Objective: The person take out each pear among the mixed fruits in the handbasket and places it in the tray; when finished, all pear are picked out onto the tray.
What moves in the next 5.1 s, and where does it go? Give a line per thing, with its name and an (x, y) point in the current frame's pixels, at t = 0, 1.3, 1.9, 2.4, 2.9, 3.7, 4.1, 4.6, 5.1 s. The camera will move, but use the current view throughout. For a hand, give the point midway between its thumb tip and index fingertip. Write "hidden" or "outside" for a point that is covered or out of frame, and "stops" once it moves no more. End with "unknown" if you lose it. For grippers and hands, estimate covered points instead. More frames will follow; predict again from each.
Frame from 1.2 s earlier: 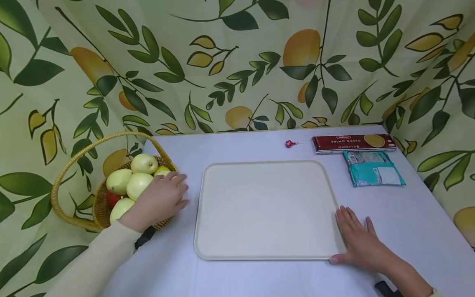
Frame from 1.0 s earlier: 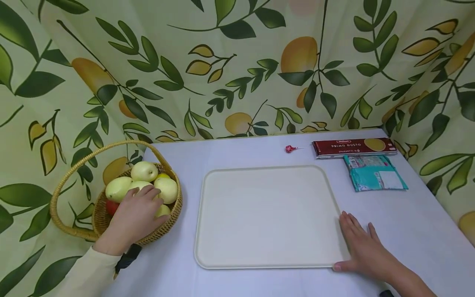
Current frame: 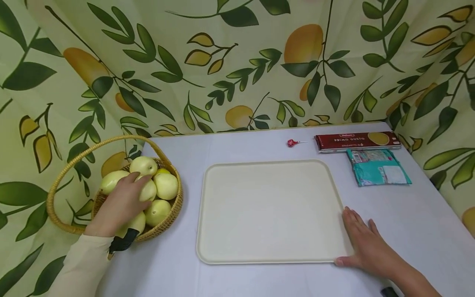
pale yellow-green pear: (144, 190) (315, 172) (326, 179) stops
pale yellow-green pear: (114, 182) (114, 182) (114, 182) (114, 182) (114, 182) (131, 187) (168, 180) (251, 173) (301, 183)
left hand: (150, 191) (324, 175) (321, 178) (199, 162) (136, 179) (136, 182) (175, 176) (259, 172) (308, 183)

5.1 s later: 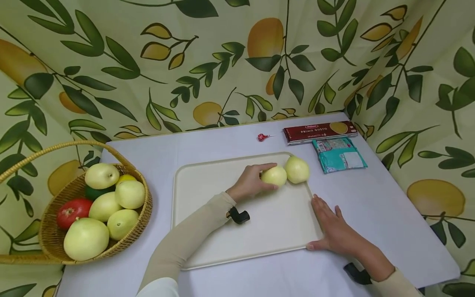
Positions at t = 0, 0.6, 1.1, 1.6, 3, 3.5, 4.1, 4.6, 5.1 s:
pale yellow-green pear: (130, 194) (130, 194) (130, 194) (130, 194) (174, 146) (219, 141) (249, 160) (250, 168) (250, 168)
left hand: (280, 176) (278, 171) (232, 177) (149, 179) (177, 148) (226, 141) (254, 158) (255, 167) (255, 167)

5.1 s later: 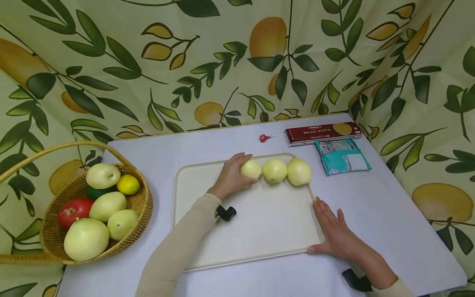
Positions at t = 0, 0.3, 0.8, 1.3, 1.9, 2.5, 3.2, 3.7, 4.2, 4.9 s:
pale yellow-green pear: (102, 176) (102, 176) (102, 176) (105, 174) (105, 174) (106, 176) (161, 167) (213, 163) (224, 173) (230, 178)
left hand: (256, 168) (229, 160) (128, 173) (112, 167) (113, 170) (114, 171) (171, 166) (222, 163) (232, 173) (238, 177)

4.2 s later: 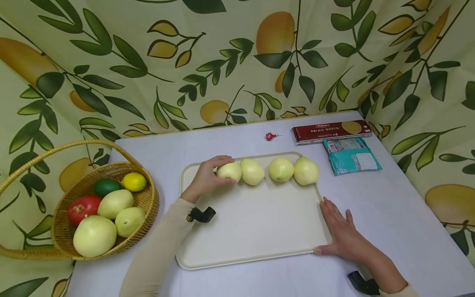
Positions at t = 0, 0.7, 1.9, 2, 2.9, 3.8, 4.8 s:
pale yellow-green pear: (229, 172) (236, 177) (234, 184) stops
pale yellow-green pear: (116, 204) (116, 204) (116, 204) (116, 204) (117, 201) (119, 200) (137, 186)
left hand: (237, 172) (244, 176) (138, 201) (136, 203) (131, 213) (130, 201) (146, 183)

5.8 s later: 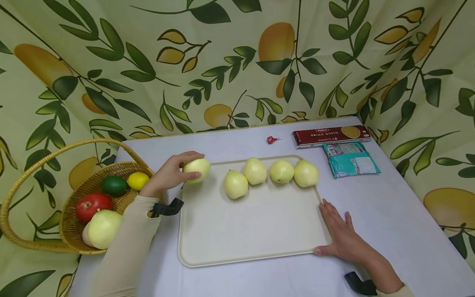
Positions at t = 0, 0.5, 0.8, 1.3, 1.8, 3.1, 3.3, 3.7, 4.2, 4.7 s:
pale yellow-green pear: (196, 170) (210, 179) (212, 179) (214, 179) (213, 174) stops
pale yellow-green pear: (105, 229) (105, 229) (105, 229) (105, 229) (105, 229) (109, 228) (114, 225) (122, 219) (151, 203) (194, 200)
left hand: (204, 167) (217, 175) (220, 176) (221, 175) (180, 179) (126, 226) (128, 222) (135, 213) (160, 196) (202, 194)

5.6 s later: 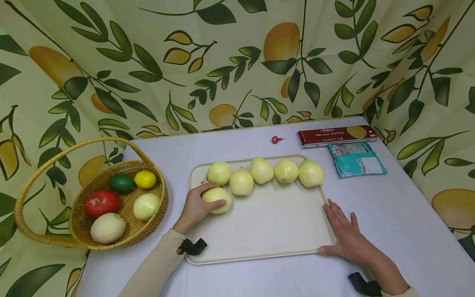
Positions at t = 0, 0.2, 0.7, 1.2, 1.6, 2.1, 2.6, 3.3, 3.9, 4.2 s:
pale yellow-green pear: (147, 207) (147, 207) (147, 207) (147, 207) (146, 206) (148, 205) (148, 203) (154, 186) (213, 191) (234, 197)
left hand: (224, 195) (222, 195) (188, 186) (146, 189) (150, 205) (155, 205) (154, 203) (159, 186) (217, 190) (239, 200)

